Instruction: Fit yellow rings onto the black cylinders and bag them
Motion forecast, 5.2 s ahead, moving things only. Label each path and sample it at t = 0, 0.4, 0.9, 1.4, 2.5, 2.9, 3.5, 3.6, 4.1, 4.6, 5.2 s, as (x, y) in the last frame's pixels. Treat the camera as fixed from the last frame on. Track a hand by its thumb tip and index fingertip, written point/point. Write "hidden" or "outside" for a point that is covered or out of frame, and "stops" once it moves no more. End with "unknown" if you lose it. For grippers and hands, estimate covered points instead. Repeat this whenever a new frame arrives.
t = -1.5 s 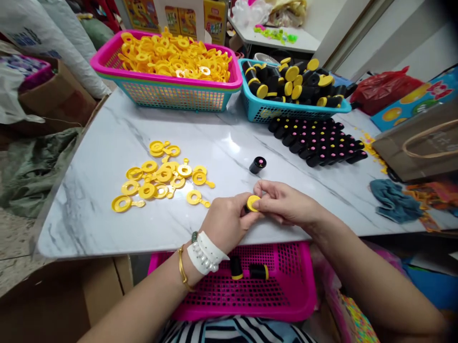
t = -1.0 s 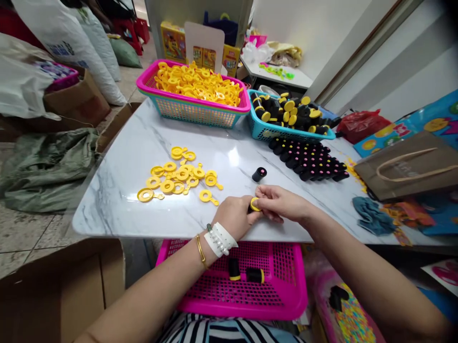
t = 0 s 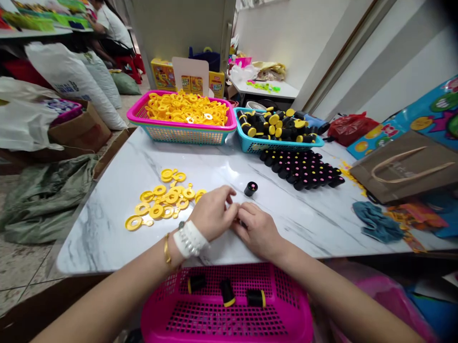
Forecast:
black cylinder: (250, 189) (252, 196) (241, 227) (240, 231) (242, 232) (248, 235) (249, 237) (247, 237) hidden hidden hidden
yellow ring cap: (231, 217) (257, 216) (249, 231) (247, 227) (248, 228) (254, 228) (254, 234) (252, 234) hidden hidden hidden
left hand: (235, 206)/(236, 198) (250, 204)/(256, 197) (246, 234)/(244, 230) (249, 237)/(249, 234) (253, 237)/(249, 223) (255, 240)/(248, 235) (255, 241)/(251, 235) (255, 242)/(250, 234) (255, 309)/(250, 291) (264, 154)/(258, 154) (271, 145)/(264, 151)
right hand: (232, 221)/(233, 223) (261, 221)/(264, 219) (251, 225)/(247, 224) (249, 221)/(248, 221) (247, 226)/(253, 224) (244, 236)/(248, 229) (246, 234)/(251, 228) (244, 235)/(249, 229) (262, 264)/(267, 271) (318, 180)/(325, 178) (308, 174)/(313, 172)

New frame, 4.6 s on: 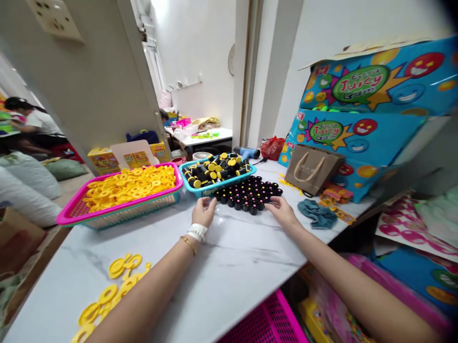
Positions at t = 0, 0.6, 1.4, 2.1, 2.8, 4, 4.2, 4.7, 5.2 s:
bunch of black cylinders: (245, 200) (245, 200) (245, 200) (245, 200) (242, 216) (232, 227) (232, 231) (234, 234) (231, 235)
black cylinder: hidden hidden hidden hidden (243, 231) (244, 244) (244, 248) (246, 251) (247, 255)
left hand: (215, 200)/(212, 201) (219, 189)/(218, 195) (222, 186)/(226, 194) (228, 189)/(234, 194) (227, 192)/(236, 198) (209, 204)/(220, 208) (206, 210)/(217, 212) (206, 215)/(218, 217) (205, 204)/(211, 210)
right hand: (265, 203)/(270, 198) (257, 200)/(261, 196) (252, 199)/(255, 196) (248, 199)/(248, 196) (243, 201)/(240, 198) (227, 212)/(222, 208) (226, 214)/(220, 211) (224, 217)/(219, 215) (228, 203)/(223, 209)

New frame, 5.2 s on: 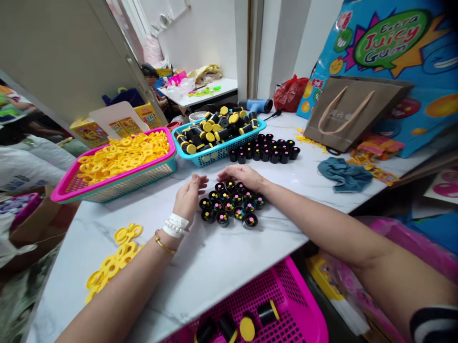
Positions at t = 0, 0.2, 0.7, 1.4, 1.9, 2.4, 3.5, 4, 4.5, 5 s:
black cylinder: (250, 221) (250, 221) (250, 221) (250, 221) (248, 230) (250, 256) (252, 259) (255, 260) (258, 305) hidden
yellow ring cap: hidden hidden (132, 296) (188, 304) (258, 234) (247, 260) (245, 260) (248, 260) (259, 313) hidden
yellow ring cap: (161, 239) (161, 239) (161, 239) (161, 239) (161, 239) (161, 239) (161, 239) (161, 239) (161, 239) (237, 274)
left hand: (195, 172)/(207, 178) (169, 153)/(187, 171) (142, 302)/(130, 289) (182, 314)/(186, 313) (252, 250)/(241, 232) (250, 266)/(249, 252) (253, 269)/(246, 249) (256, 272)/(250, 263) (200, 288)/(186, 263) (223, 271)/(226, 271)
right hand: (225, 169)/(220, 177) (236, 153)/(231, 167) (252, 231)/(260, 217) (231, 308)/(221, 284) (259, 233)/(262, 229) (241, 254)/(242, 249) (249, 245)/(249, 252) (240, 264)/(246, 260) (253, 327)/(258, 319) (238, 272)/(229, 265)

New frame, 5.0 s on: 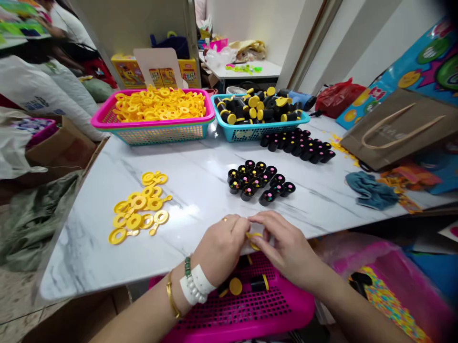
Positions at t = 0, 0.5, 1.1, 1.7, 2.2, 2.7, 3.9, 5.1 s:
black cylinder: (267, 197) (267, 197) (267, 197) (288, 204) (274, 228) hidden hidden hidden
yellow ring cap: (253, 239) (269, 252) (271, 243) (314, 246) (289, 247) hidden (248, 223) (239, 218)
black cylinder: (248, 192) (248, 192) (248, 192) (248, 192) (248, 192) (248, 192) (236, 218) (233, 222)
left hand: (242, 232)/(245, 233) (265, 217)/(264, 193) (273, 209)/(270, 191) (279, 213)/(289, 199) (268, 230)/(263, 217) unknown
right hand: (258, 236)/(251, 228) (274, 239)/(272, 241) (274, 246)/(273, 244) (308, 245)/(306, 236) (289, 244)/(275, 233) (265, 275)/(259, 273) (248, 220)/(243, 214) (233, 213)/(239, 214)

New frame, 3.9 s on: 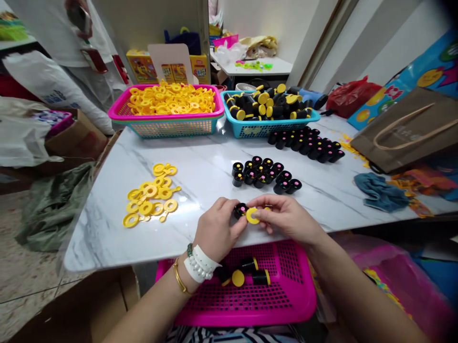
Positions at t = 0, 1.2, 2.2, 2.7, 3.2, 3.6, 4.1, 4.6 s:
yellow ring cap: (253, 215) (243, 210) (245, 209) (266, 232) hidden hidden hidden hidden
black cylinder: (240, 211) (238, 214) (243, 217) (260, 235) hidden hidden hidden hidden
yellow ring cap: hidden hidden hidden hidden hidden (284, 219) (268, 241) (266, 217)
black cylinder: (238, 179) (238, 179) (238, 179) (238, 179) (238, 179) (238, 179) (239, 179) (244, 209)
left hand: (244, 217)/(241, 206) (245, 217)/(246, 211) (247, 217)/(247, 209) (245, 241)/(240, 236) (199, 215)/(192, 213) (269, 219)/(256, 198) (240, 186)/(233, 181) (251, 217)/(244, 209)
right hand: (253, 212)/(248, 207) (239, 205)/(244, 206) (240, 207)/(245, 202) (261, 240)/(263, 234) (330, 255)/(331, 245) (276, 213)/(269, 208) (269, 239)/(259, 238) (267, 216)/(261, 209)

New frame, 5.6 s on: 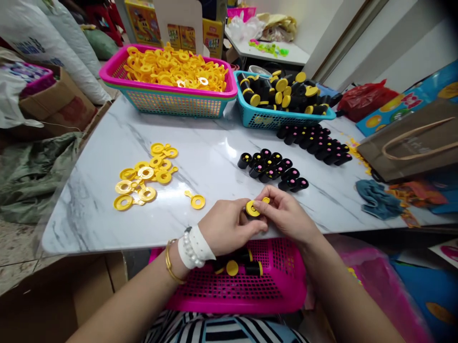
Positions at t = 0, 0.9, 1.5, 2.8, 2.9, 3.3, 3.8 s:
yellow ring cap: (198, 202) (198, 202) (198, 202) (198, 202) (202, 203) (218, 207) (259, 221)
black cylinder: (245, 160) (245, 160) (245, 160) (245, 160) (245, 160) (244, 157) (222, 202)
left hand: (262, 221)/(259, 219) (254, 215)/(256, 208) (259, 218)/(264, 200) (230, 211)/(228, 191) (240, 195)/(236, 171) (248, 166)/(249, 149) (229, 212)/(228, 198)
right hand: (253, 202)/(259, 205) (256, 207)/(262, 207) (272, 212)/(261, 208) unknown

